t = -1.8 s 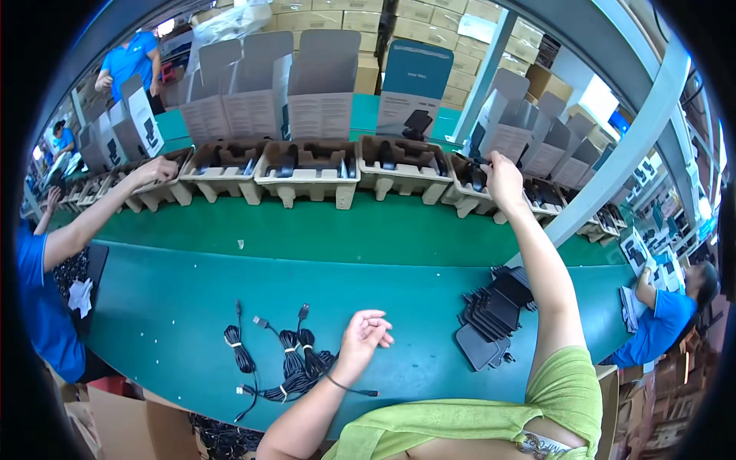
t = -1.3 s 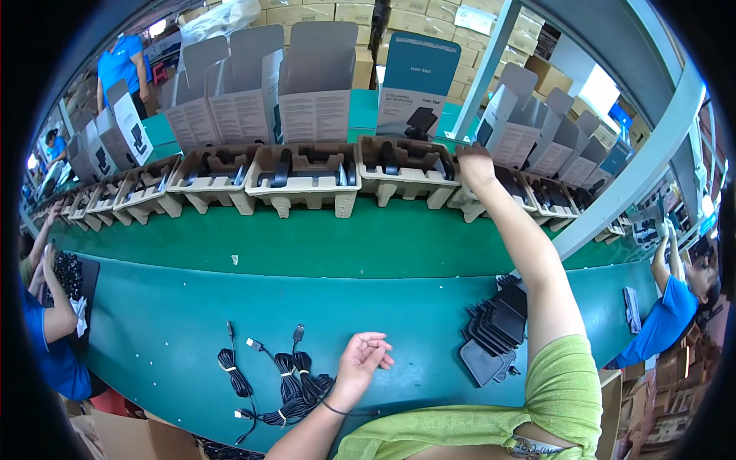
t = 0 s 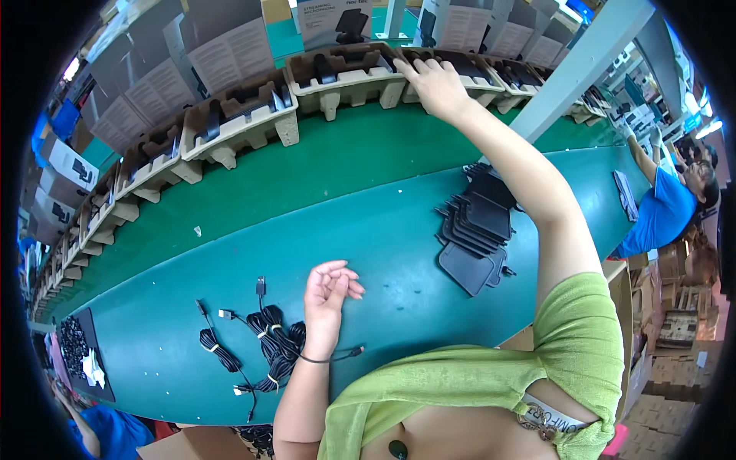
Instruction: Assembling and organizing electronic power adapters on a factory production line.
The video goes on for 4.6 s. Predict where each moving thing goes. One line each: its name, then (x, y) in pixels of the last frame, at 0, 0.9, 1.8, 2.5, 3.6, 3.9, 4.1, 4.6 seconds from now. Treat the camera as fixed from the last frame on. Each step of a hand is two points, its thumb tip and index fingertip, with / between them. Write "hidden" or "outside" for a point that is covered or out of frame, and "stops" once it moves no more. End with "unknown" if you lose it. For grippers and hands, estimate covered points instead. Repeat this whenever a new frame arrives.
black square textured pad: (465, 269) (437, 269) (321, 247) (361, 47) hidden hidden hidden hidden
coiled black USB cable: (277, 328) (277, 328) (277, 328) (277, 328) (255, 316) (246, 250) (255, 231) (299, 269)
left hand: (346, 275)/(346, 264) (348, 276)/(351, 263) (330, 272)/(324, 261) (331, 281)/(328, 268) (356, 257)/(364, 254) (315, 266)/(334, 249) (287, 265)/(306, 244) (311, 259)/(308, 247)
right hand: (421, 82)/(400, 59) (458, 269)/(452, 252) (332, 218)/(339, 206) (372, 45)/(386, 33) (270, 310)/(237, 276) (258, 247)/(242, 224) (269, 222)/(258, 206) (309, 278)/(289, 263)

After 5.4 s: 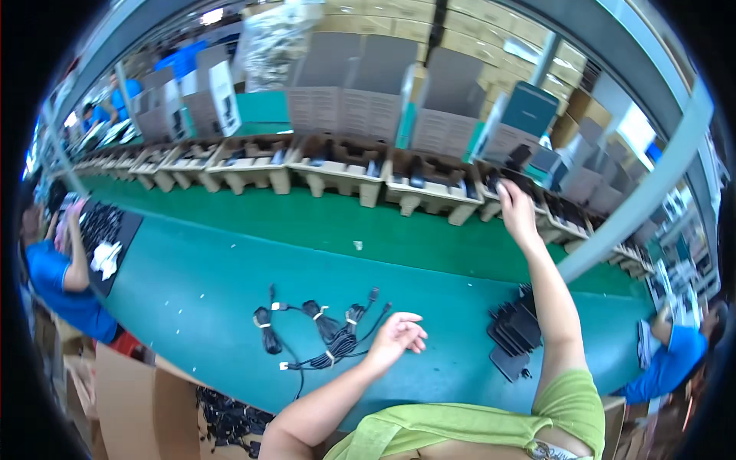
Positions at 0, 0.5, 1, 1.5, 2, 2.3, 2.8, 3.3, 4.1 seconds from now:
black square textured pad: hidden hidden hidden hidden hidden hidden (507, 326) (472, 321) (428, 308)
stack of black textured pads: (513, 333) (513, 333) (513, 333) (513, 333) (513, 333) (513, 333) (505, 338) (467, 344) (459, 341)
left hand: (417, 329)/(420, 318) (412, 334)/(414, 322) (420, 332)/(424, 321) (423, 326)/(427, 318) (417, 326)/(421, 318) (418, 320)/(422, 312) (417, 324)/(421, 318) (411, 325)/(415, 316) (400, 312)/(411, 317)
right hand: (501, 186)/(501, 181) (491, 169)/(492, 175) (480, 170)/(494, 171) (504, 173)/(505, 171) (493, 189)/(498, 193) (499, 197)/(506, 185) (493, 366)/(503, 321) (479, 342)/(486, 313) (469, 297)/(453, 267)

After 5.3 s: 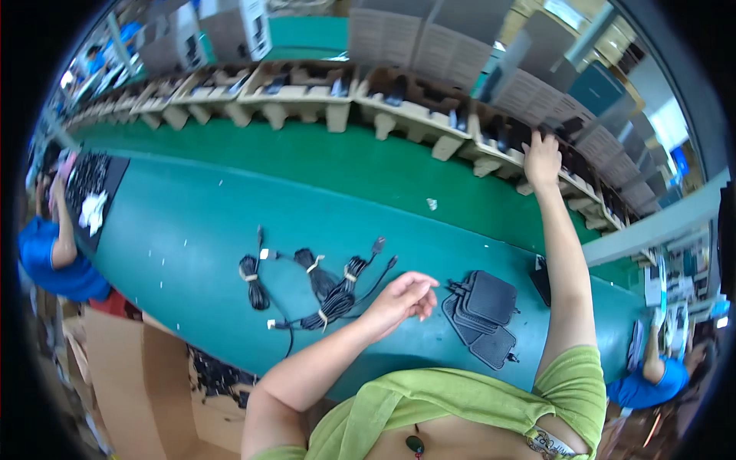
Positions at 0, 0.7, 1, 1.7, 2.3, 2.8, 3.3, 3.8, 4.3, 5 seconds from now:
coiled black USB cable: (315, 269) (299, 275) (349, 236) (405, 251) (415, 226) (518, 110) (492, 117) hidden hidden hidden
left hand: (425, 282)/(435, 285) (441, 289)/(446, 296) (427, 258)/(433, 259) (433, 245)/(439, 246) (410, 262)/(402, 239) (397, 280)/(399, 266) (392, 284)/(397, 271) (397, 291)/(403, 276) (532, 375)/(529, 366) (494, 450)/(486, 437)
right hand: (526, 144)/(535, 128) (309, 285)/(312, 262) (350, 222)/(347, 211) (407, 252)/(410, 236) (420, 229)/(426, 212) (526, 112)/(527, 111) (488, 113)/(493, 119) (490, 127)/(489, 124) (497, 124)/(494, 126) (507, 128)/(518, 120)

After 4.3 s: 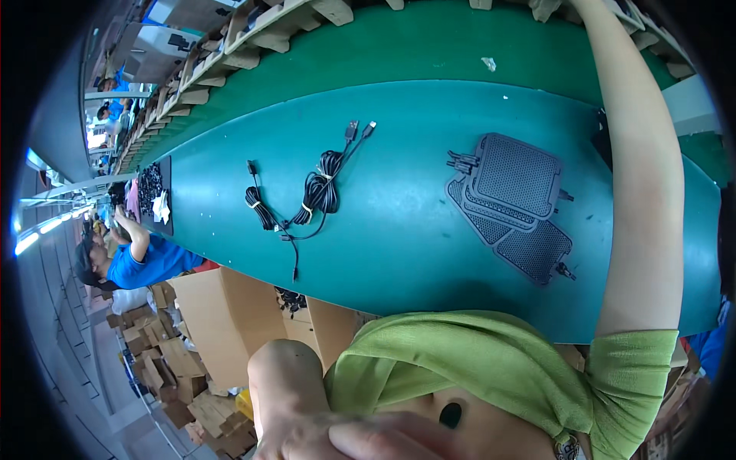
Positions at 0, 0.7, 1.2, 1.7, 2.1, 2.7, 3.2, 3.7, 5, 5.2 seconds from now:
bunch of coiled black cables: hidden hidden (292, 307) (319, 298) (317, 299) (281, 295) (194, 339) (207, 228) (272, 196) (272, 196)
black square textured pad: (517, 175) (517, 175) (517, 175) (517, 175) (517, 175) (517, 175) (517, 175) (505, 196) (413, 263) (421, 278)
left hand: (423, 435)/(437, 413) outside/(314, 457) (250, 325)/(243, 328) (318, 290)/(320, 305) (324, 273)/(335, 277) (290, 244)/(305, 240) (180, 298)/(191, 273) (170, 232)/(187, 211) (384, 271)/(395, 251) (386, 283)/(398, 261)
right hand: outside outside (480, 208)/(464, 172) (413, 291)/(411, 281) (397, 291)/(388, 284) (490, 284)/(486, 268) (587, 216)/(583, 199) (510, 244)/(512, 176) (444, 266)/(438, 278) (457, 254)/(443, 280)

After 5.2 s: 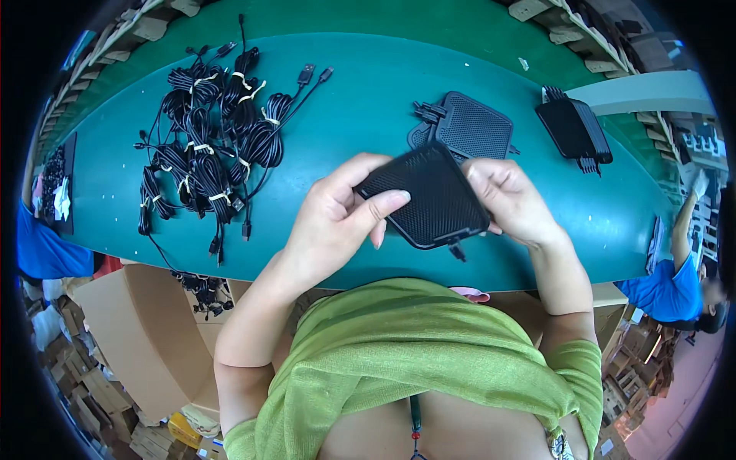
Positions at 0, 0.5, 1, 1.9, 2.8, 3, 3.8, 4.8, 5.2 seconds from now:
black square textured pad: (425, 195) (492, 6) outside hidden hidden hidden hidden hidden hidden
coiled black USB cable: (274, 115) (274, 115) (274, 115) (252, 131) (444, 65) (414, 149) outside hidden hidden
left hand: (403, 197)/(406, 177) (389, 134)/(382, 104) (383, 137)/(392, 128) (410, 139)/(403, 136) (415, 155)/(412, 147) (377, 144)/(382, 143) (384, 151)/(388, 133) (385, 147)/(390, 138) (391, 147)/(397, 135)
right hand: (479, 161)/(452, 193) outside/(517, 7) outside (263, 163)/(260, 148) (459, 67)/(434, 81) (427, 166)/(417, 140) outside outside outside

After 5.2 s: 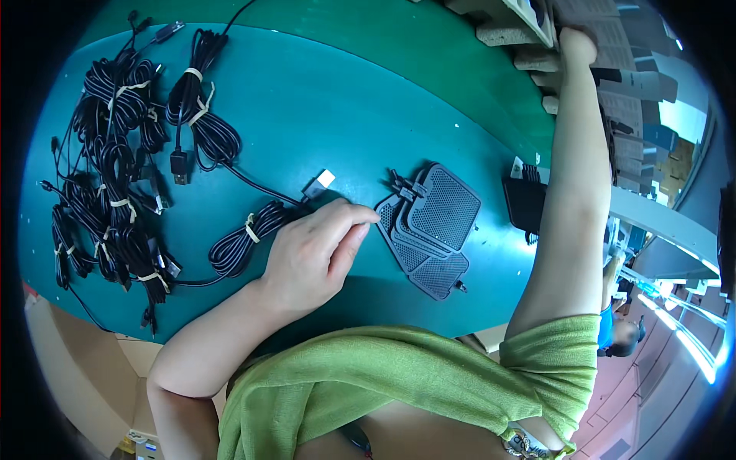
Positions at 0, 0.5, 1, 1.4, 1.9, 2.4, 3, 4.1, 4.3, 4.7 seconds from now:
black square textured pad: (445, 207) (445, 207) (445, 207) (445, 207) (436, 216) (406, 243) (561, 13) hidden hidden hidden
coiled black USB cable: (245, 237) (245, 237) (245, 237) (245, 237) (245, 237) (245, 237) (245, 237) (233, 245) (230, 227) (380, 132)
left hand: (363, 227)/(374, 217) (356, 231)/(367, 221) (357, 229)/(366, 220) (361, 222)/(366, 214) (360, 226)/(370, 204) (362, 233)/(370, 218) (362, 230)/(366, 191) (383, 261)/(385, 223) (373, 250)/(380, 213) (368, 222)/(382, 171)
right hand: (567, 24)/(578, 32) (556, 41)/(561, 36) (553, 41)/(556, 39) (547, 52)/(557, 43) (424, 250)/(432, 188) (444, 287)/(437, 239) (593, 12)/(591, 4) (256, 254)/(225, 231) (242, 250)/(213, 224) (364, 152)/(341, 83)

